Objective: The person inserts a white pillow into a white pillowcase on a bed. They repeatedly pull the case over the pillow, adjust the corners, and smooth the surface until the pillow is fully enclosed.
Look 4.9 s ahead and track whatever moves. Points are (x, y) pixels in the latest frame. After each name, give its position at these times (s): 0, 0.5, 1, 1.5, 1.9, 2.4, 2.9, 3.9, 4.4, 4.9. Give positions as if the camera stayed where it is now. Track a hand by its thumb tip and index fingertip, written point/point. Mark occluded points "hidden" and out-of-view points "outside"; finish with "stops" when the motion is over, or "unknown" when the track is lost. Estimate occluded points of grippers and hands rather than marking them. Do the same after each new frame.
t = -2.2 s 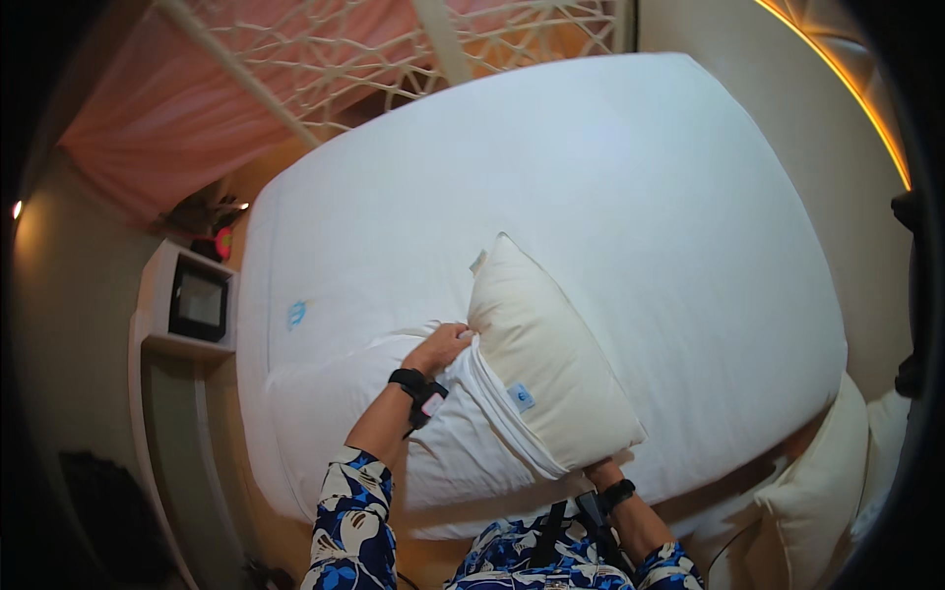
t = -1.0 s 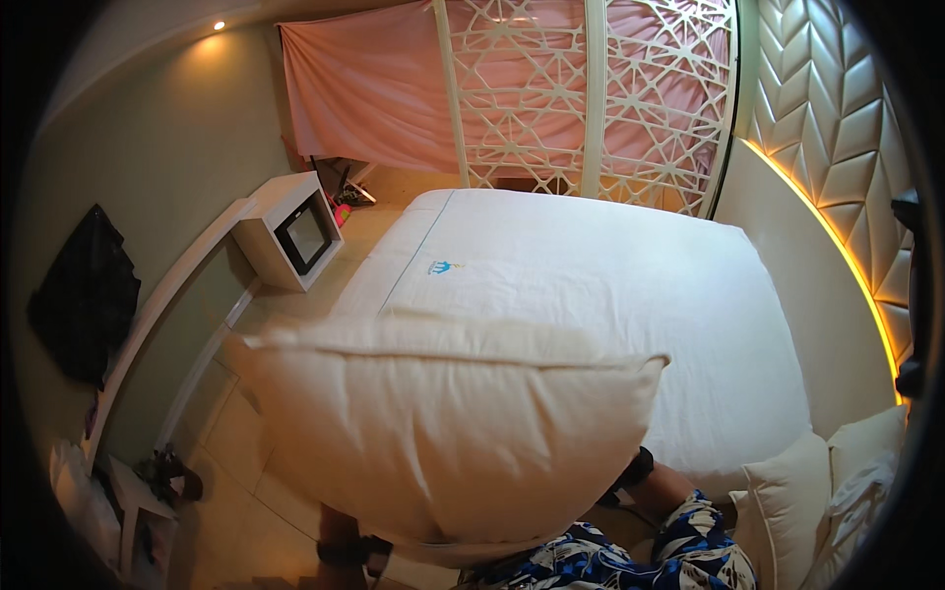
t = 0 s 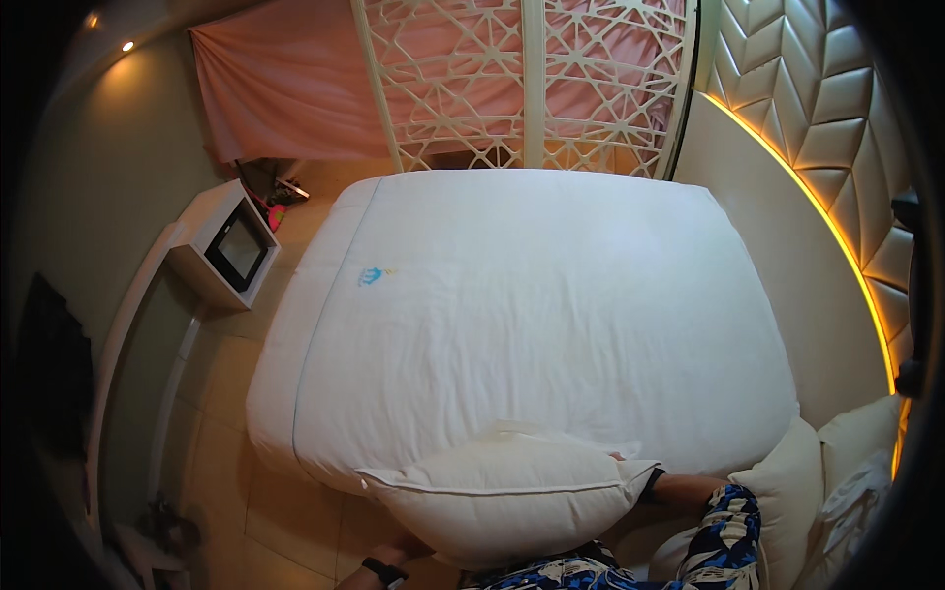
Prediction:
cream pillow: (505, 501) (506, 510) (501, 509) (490, 522) (469, 524) (489, 554) (479, 556) (468, 553) (450, 559) (443, 576)
white pillowcase: (532, 437) (542, 449) (532, 456) (474, 470) (464, 458) (463, 492) (457, 493) (444, 494) (449, 493) (441, 513)
left hand: (443, 524)/(440, 511) (440, 515)/(437, 506) (437, 506)/(431, 500) (421, 508)/(412, 505) (399, 506)/(390, 506) (418, 522)/(405, 526) (411, 512)/(409, 520) (415, 519)/(412, 513) (420, 518)/(410, 509) (409, 548)/(399, 545)
right hand: (608, 491)/(601, 488) (605, 495)/(600, 491) (589, 491)/(597, 482) (586, 477)/(595, 478) (564, 488)/(564, 490) (532, 506)/(534, 505) (523, 494)/(523, 497) (487, 493)/(490, 495) (432, 521)/(445, 522) (425, 549)/(437, 546)

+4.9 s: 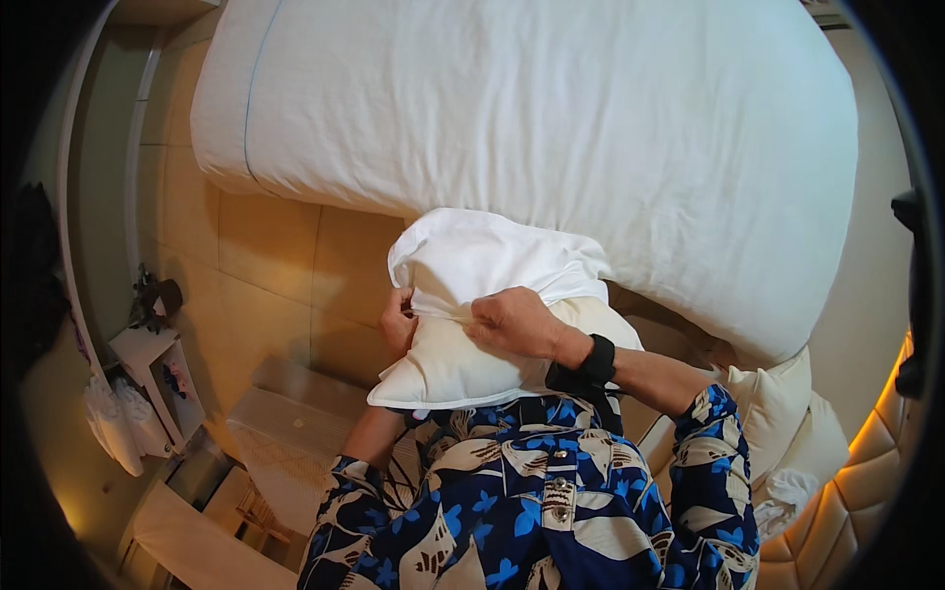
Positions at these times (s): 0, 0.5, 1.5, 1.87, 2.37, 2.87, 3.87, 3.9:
cream pillow: (480, 361) (529, 323) (529, 326) (530, 330) (544, 350) (589, 342) (547, 306) (547, 305)
white pillowcase: (487, 261) (504, 242) (479, 251) (489, 254) (531, 265) (535, 253) (531, 252) (528, 250)
left hand: (432, 302)/(418, 297) (449, 264)/(435, 258) (444, 294)/(436, 293) (456, 317)/(445, 308) (487, 327)/(491, 306) (577, 311)/(598, 291) (573, 252)/(575, 248) (568, 248)/(569, 243)
right hand: (469, 332)/(484, 323) (476, 374)/(482, 310) (469, 277)/(461, 254) (520, 275)/(506, 264) (619, 314)/(601, 303) (605, 392)/(598, 391) (562, 323)/(567, 310) (556, 320)/(561, 307)

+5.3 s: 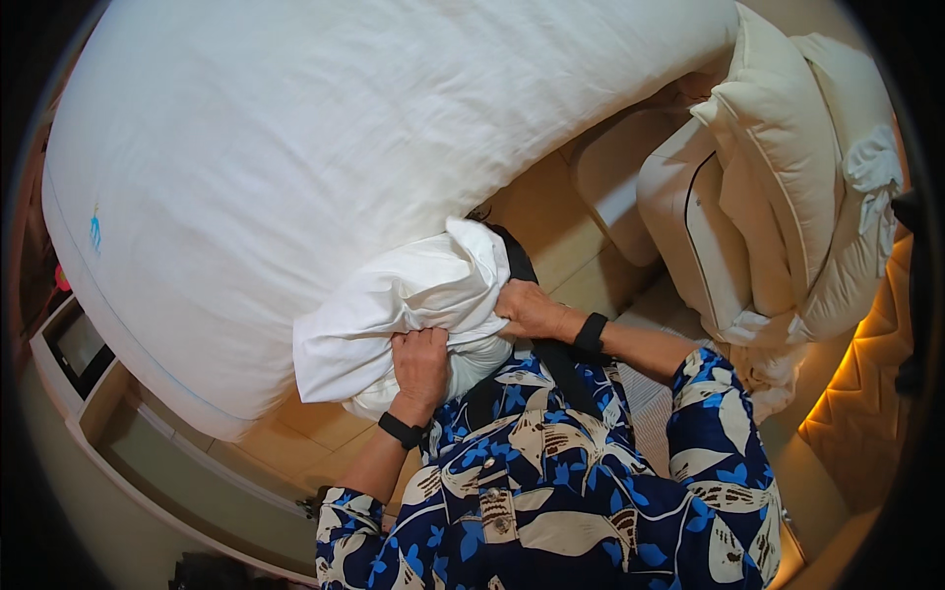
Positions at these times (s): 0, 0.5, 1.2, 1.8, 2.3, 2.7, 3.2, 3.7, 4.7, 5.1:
cream pillow: (461, 361) (455, 366) (458, 376) (460, 382) hidden hidden hidden hidden hidden outside
white pillowcase: (406, 307) (405, 309) (425, 325) (424, 322) (431, 320) (431, 324) (446, 325) (443, 319) hidden hidden
left hand: (442, 350)/(441, 337) (424, 384)/(414, 380) (372, 411)/(367, 410) (347, 409)/(350, 393) (361, 396)/(373, 377) (363, 397)/(374, 381) (394, 391)/(411, 390) (390, 382)/(401, 362) unknown
right hand: (487, 334)/(498, 318) (484, 300)/(485, 291) (524, 311)/(516, 303) (516, 289)/(510, 303) (522, 293)/(512, 310) (509, 278)/(492, 285) (525, 294)/(518, 296) (518, 291)/(514, 293) unknown

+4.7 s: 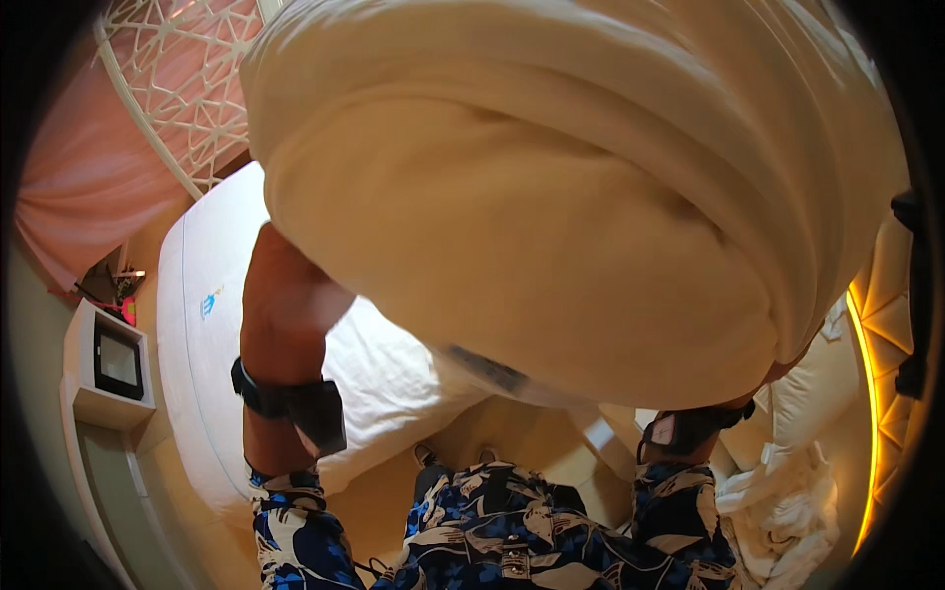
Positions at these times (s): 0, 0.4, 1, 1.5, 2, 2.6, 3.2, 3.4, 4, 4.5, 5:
cream pillow: (532, 251) (477, 240) hidden hidden hidden hidden hidden hidden hidden hidden hidden
white pillowcase: (620, 88) (489, 171) (482, 182) (405, 264) (367, 319) (371, 363) (400, 361) (399, 364) (414, 337) (391, 360) (373, 365)
left hand: (382, 241)/(378, 200) (389, 205)/(421, 203) (402, 218)/(417, 209) (299, 314)/(321, 305) (305, 403)/(319, 400) (295, 411)/(297, 408) (305, 384)/(284, 368) (301, 374)/(279, 361) (333, 403)/(307, 387) (358, 396)/(330, 380) (354, 377)/(327, 365)
right hand: (772, 322)/(752, 267) (593, 196)/(579, 183) (512, 240)/(509, 224) (366, 308)/(357, 299) (419, 307)/(403, 299) (534, 292)/(544, 284) (527, 317)/(528, 319) (522, 306)/(515, 321) (546, 258)/(543, 268) (478, 364)/(472, 311) (476, 351)/(462, 302)

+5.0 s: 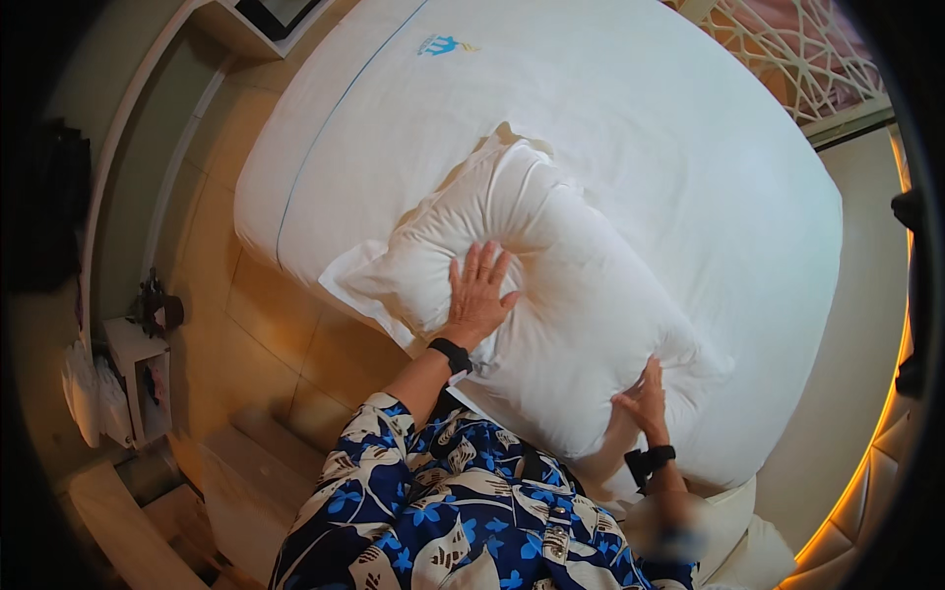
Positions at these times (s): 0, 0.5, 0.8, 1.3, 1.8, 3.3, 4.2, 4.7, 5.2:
white pillowcase: (539, 302) (547, 307) (543, 305) (551, 324) (560, 324) (559, 323) (560, 310) stops
left hand: (513, 294)/(504, 253) (448, 298)/(428, 266) (451, 275)/(430, 239) (529, 251)/(525, 215) (498, 170)/(472, 142) (520, 220)/(515, 191) (475, 343)/(463, 275) (477, 344)/(462, 275) unknown
right hand: (609, 402)/(651, 356) (560, 434)/(602, 383) (556, 424)/(600, 380) (552, 421)/(595, 379) (546, 416)/(589, 374) (569, 384)/(589, 365) (561, 389)/(599, 364) (572, 385)/(601, 366) (586, 384)/(607, 367)

